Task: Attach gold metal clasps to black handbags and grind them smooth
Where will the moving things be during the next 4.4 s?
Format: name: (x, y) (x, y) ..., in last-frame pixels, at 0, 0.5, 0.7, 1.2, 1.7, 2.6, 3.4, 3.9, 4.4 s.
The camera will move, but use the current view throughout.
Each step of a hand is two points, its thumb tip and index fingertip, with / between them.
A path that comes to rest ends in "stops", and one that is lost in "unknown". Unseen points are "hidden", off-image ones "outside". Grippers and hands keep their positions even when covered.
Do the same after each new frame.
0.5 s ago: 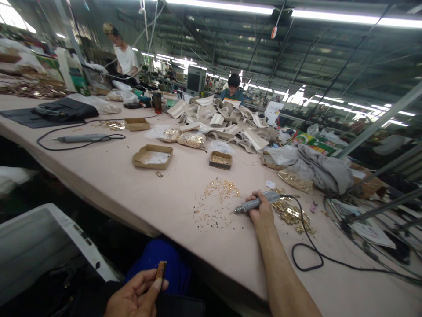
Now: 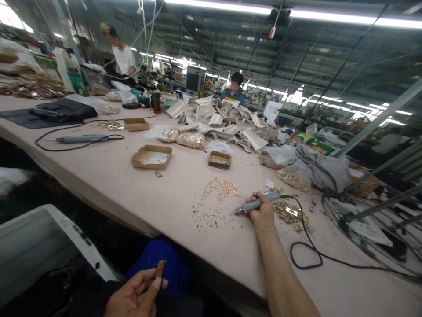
gray corded rotary tool: (257, 203) (261, 206) (261, 213) (228, 261) (215, 268) (214, 270) (193, 289) (190, 289) (188, 286)
black handbag with beige trim: hidden (155, 311) outside outside outside outside outside outside outside
gold metal clasp: hidden (166, 265) (173, 269) (172, 292) (169, 298) (172, 291) (169, 298) (168, 307) outside
right hand: (257, 192)/(260, 194) (262, 194)/(265, 196) (262, 201)/(264, 201) (228, 246)/(231, 239) (212, 254)/(217, 246) (203, 260)/(210, 247) (170, 280)/(187, 265) (162, 285)/(177, 267) (158, 285)/(171, 269)

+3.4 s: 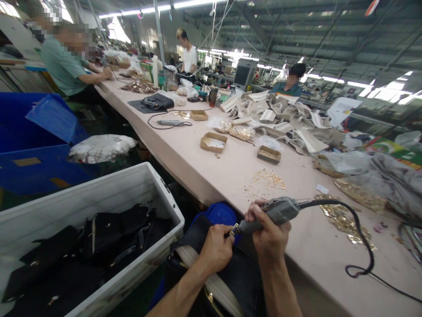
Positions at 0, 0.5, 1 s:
black handbag with beige trim: (214, 273) (213, 277) (215, 281)
left hand: (232, 240)/(240, 242) (232, 243)/(237, 249) (233, 244)/(236, 250)
right hand: (256, 206)/(263, 205) (250, 208)/(255, 205) (246, 208)/(250, 206)

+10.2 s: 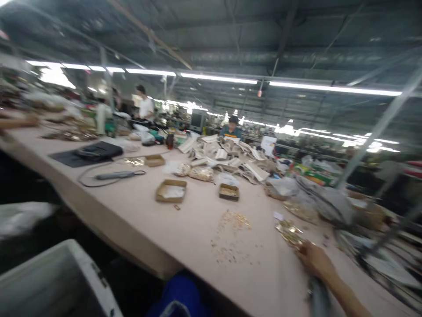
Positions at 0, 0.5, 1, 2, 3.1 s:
gold metal clasp: hidden hidden (214, 307) outside outside

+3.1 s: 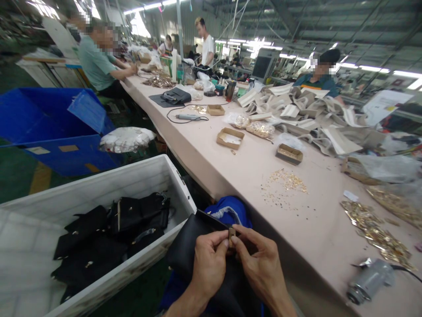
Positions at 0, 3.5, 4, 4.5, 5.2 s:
black handbag with gray wrapped handle: (208, 260) hidden hidden (204, 274) (204, 274)
gold metal clasp: (231, 234) hidden (228, 245) (224, 249) (223, 249)

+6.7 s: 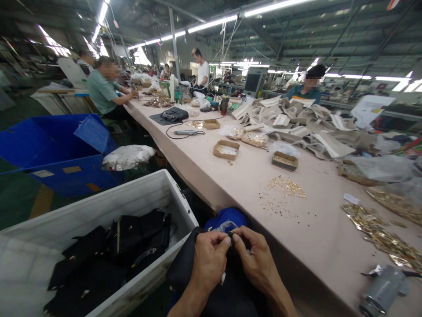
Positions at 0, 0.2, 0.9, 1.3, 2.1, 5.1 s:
left hand: (233, 238)/(235, 242) (231, 239)/(235, 244) (230, 241)/(233, 251) (229, 251)/(233, 244) (227, 253)/(233, 247) unknown
right hand: (235, 235)/(230, 241) (234, 236)/(232, 246) (231, 237)/(230, 245) (235, 235)/(235, 244) (233, 236)/(235, 247) (232, 196)/(232, 201)

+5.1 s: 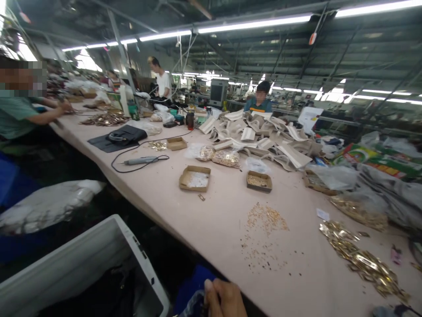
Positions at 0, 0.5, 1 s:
small rectangular metal plate: (201, 197) (203, 208) (205, 223)
right hand: (207, 276)/(207, 282) (201, 198)/(201, 195) (202, 229)/(201, 223)

